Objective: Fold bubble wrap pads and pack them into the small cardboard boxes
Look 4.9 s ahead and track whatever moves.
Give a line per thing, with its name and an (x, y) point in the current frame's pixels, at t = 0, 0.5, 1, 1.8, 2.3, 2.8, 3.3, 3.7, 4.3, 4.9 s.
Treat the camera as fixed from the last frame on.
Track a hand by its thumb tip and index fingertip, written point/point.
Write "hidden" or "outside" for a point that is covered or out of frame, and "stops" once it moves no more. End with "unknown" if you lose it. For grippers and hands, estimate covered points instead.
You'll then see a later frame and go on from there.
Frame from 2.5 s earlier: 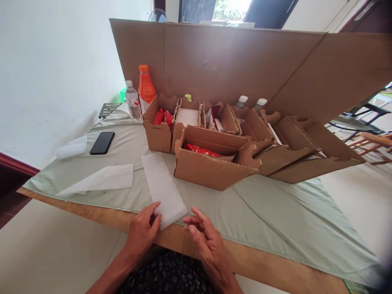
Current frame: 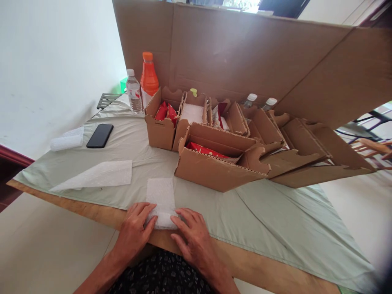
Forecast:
bubble wrap pad: (161, 204) (161, 212) (159, 213) (165, 223) (190, 231) (238, 223) (229, 176) (223, 144) (194, 162) (195, 161)
left hand: (154, 217)/(157, 208) (152, 213)/(153, 205) (154, 221)/(147, 198) (168, 242)/(171, 213) (183, 242)/(190, 216) (207, 219)/(216, 210) (184, 171)/(195, 169) (182, 175)/(194, 170) (182, 175)/(193, 169) (180, 169)/(171, 149)
right hand: (177, 230)/(169, 217) (174, 224)/(170, 212) (167, 226)/(163, 212) (176, 228)/(170, 219) (198, 248)/(193, 215) (232, 231)/(227, 217) unknown

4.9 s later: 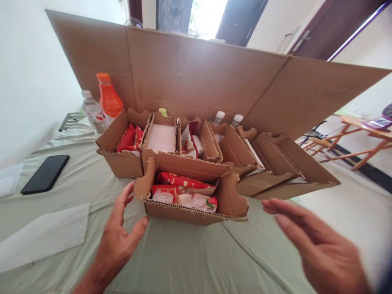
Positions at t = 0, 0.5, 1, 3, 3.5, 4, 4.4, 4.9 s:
bubble wrap pad: (163, 198) (146, 222) (130, 258) (71, 284) hidden hidden hidden hidden
small cardboard box with red snack packets: (187, 194) (180, 216) (167, 240) (97, 256) (22, 220) (70, 161) (89, 143) (92, 143)
left hand: (143, 213)/(132, 186) (142, 246)/(140, 223) (125, 287)/(121, 247) outside/(81, 277) unknown
right hand: (266, 211)/(259, 199) (216, 257)/(215, 248) (200, 276)/(200, 251) (145, 261)/(155, 219) (79, 200)/(90, 173) (110, 208)/(105, 195) (112, 207)/(106, 199) (110, 202)/(103, 204)

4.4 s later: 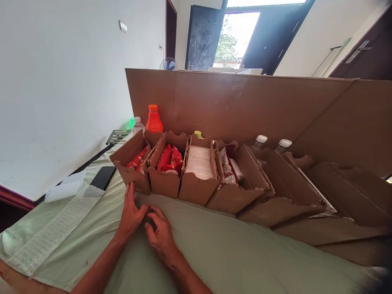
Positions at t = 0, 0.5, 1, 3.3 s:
long bubble wrap strip: (60, 229) (60, 229) (59, 228) (48, 231)
left hand: (146, 201)/(133, 181) (137, 210)/(134, 192) (77, 228)/(79, 216) unknown

